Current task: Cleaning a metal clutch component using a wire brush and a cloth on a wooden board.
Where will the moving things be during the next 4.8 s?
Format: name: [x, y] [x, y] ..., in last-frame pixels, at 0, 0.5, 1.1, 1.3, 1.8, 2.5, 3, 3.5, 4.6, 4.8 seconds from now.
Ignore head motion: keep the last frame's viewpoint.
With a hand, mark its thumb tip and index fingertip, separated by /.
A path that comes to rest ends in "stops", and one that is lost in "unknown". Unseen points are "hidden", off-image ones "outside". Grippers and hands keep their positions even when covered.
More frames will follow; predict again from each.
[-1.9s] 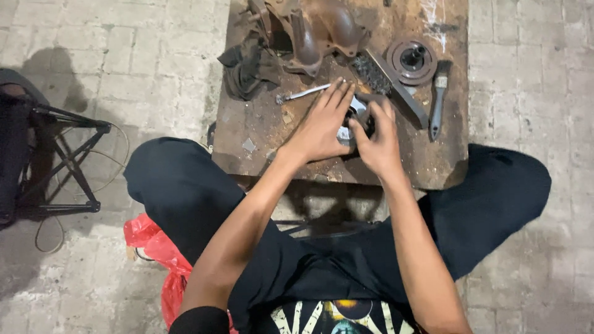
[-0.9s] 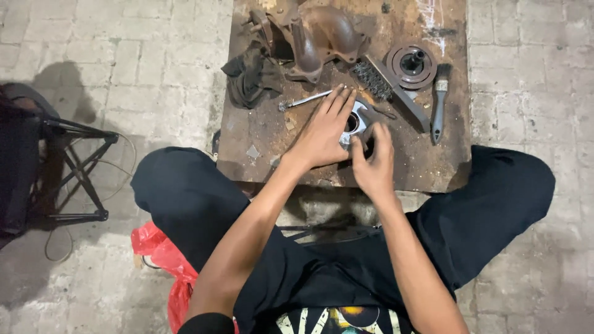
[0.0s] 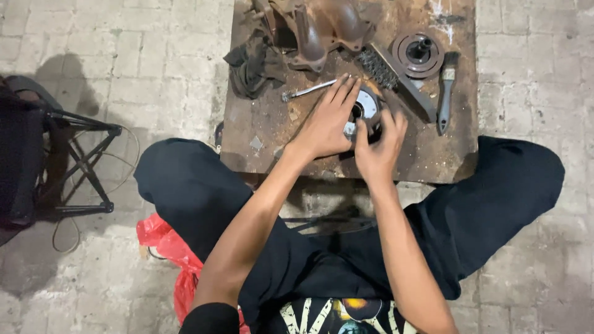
small dark sandpaper piece: [373, 122] [372, 113] [374, 125] [372, 119] [374, 115] [371, 120] [368, 107] [370, 119] [368, 115] [372, 126]
right hand: [357, 122]/[372, 131] [358, 107]/[378, 101] [359, 124]/[383, 115] [359, 115]/[385, 105] [359, 115]/[375, 114] [355, 116]/[377, 110] [354, 105]/[373, 97] [351, 114]/[372, 106] [351, 110]/[368, 119] [357, 128]/[370, 126]

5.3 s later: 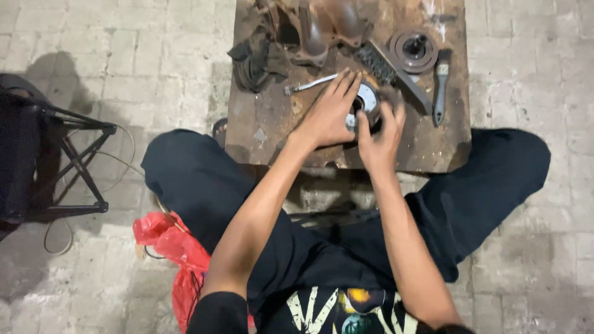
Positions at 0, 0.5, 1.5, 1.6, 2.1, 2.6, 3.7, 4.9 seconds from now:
small dark sandpaper piece: [372, 114] [372, 101] [365, 124] [363, 109] [389, 128] [420, 62] [365, 105] [363, 112]
left hand: [352, 131]/[358, 76] [355, 129]/[360, 73] [343, 134]/[353, 81] [341, 135]/[353, 82] [345, 140]/[351, 81] [358, 124]/[354, 79] [353, 142]/[351, 77] [352, 147]/[354, 80]
right hand: [354, 108]/[374, 101] [357, 100]/[380, 89] [351, 123]/[363, 124] [351, 108]/[364, 111] [368, 110]/[388, 107] [410, 69]/[423, 70] [362, 114]/[365, 113] [362, 122]/[359, 106]

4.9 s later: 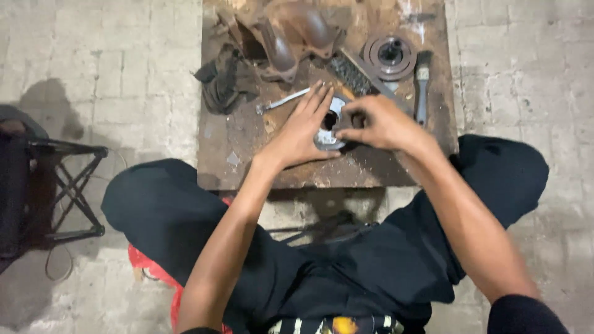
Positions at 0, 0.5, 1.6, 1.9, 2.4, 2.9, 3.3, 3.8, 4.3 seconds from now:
small dark sandpaper piece: [343, 124] [337, 129] [339, 126] [339, 126] [338, 124] [339, 125] [339, 124] [339, 123] [352, 108]
left hand: [337, 160]/[331, 90] [333, 158]/[329, 90] [331, 155]/[328, 88] [330, 153]/[328, 87] [329, 151]/[329, 86] [331, 150]/[328, 86] [334, 153]/[330, 87] stops
right hand: [342, 135]/[339, 118] [334, 142]/[337, 122] [334, 133]/[345, 139] [336, 136]/[346, 137] [333, 132]/[341, 132] [335, 136]/[336, 127] [336, 135]/[346, 136] [332, 133]/[334, 125] [350, 115]/[360, 121]

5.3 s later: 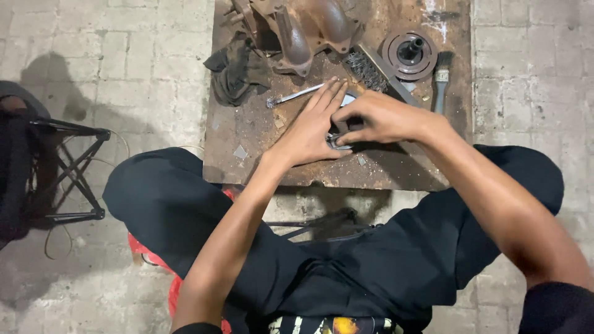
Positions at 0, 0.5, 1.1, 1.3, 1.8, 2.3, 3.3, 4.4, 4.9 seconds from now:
small dark sandpaper piece: [341, 129] [350, 114] [344, 130] [345, 133] [348, 122] [345, 129] [338, 135] [340, 125] [341, 130]
right hand: [347, 143]/[333, 131] [357, 135]/[350, 113] [350, 139]/[360, 130] [346, 147]/[367, 134] [356, 135]/[370, 115] [349, 139]/[365, 111] [339, 143]/[339, 102] [344, 132]/[354, 79] [347, 142]/[359, 78]

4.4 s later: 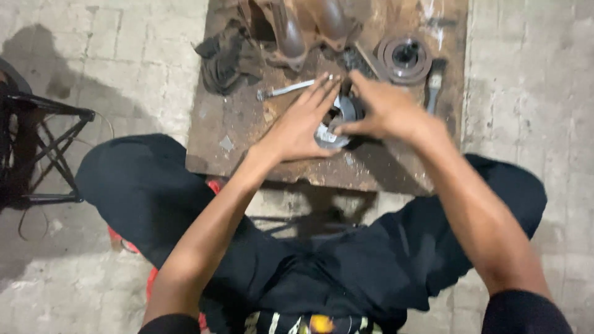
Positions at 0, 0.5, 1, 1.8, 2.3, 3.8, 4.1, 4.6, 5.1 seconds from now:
small dark sandpaper piece: [337, 124] [338, 129] [336, 127] [340, 124] [333, 129] [342, 126] [337, 119] [351, 127] [341, 121]
right hand: [340, 132]/[354, 78] [343, 142]/[359, 78] [339, 136]/[356, 82] [344, 133]/[357, 70] [334, 141]/[347, 77] [345, 135]/[345, 77] [340, 129]/[341, 78] [348, 135]/[345, 85] [337, 130]/[338, 83]

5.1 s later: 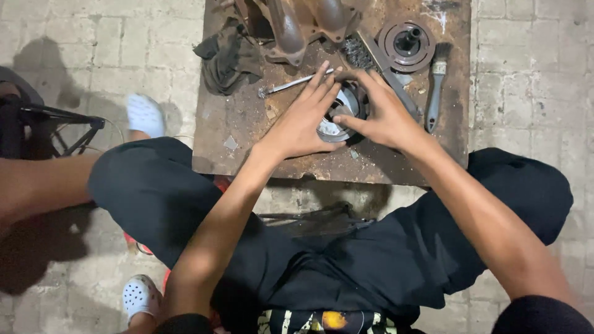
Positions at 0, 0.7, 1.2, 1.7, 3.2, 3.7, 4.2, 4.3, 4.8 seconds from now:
right hand: [336, 123]/[335, 74] [338, 126]/[338, 72] [336, 119]/[341, 77] [340, 123]/[353, 116] [346, 122]/[333, 99] [337, 134]/[330, 114] [346, 127]/[347, 102] [334, 138]/[336, 113] [341, 131]/[343, 106]

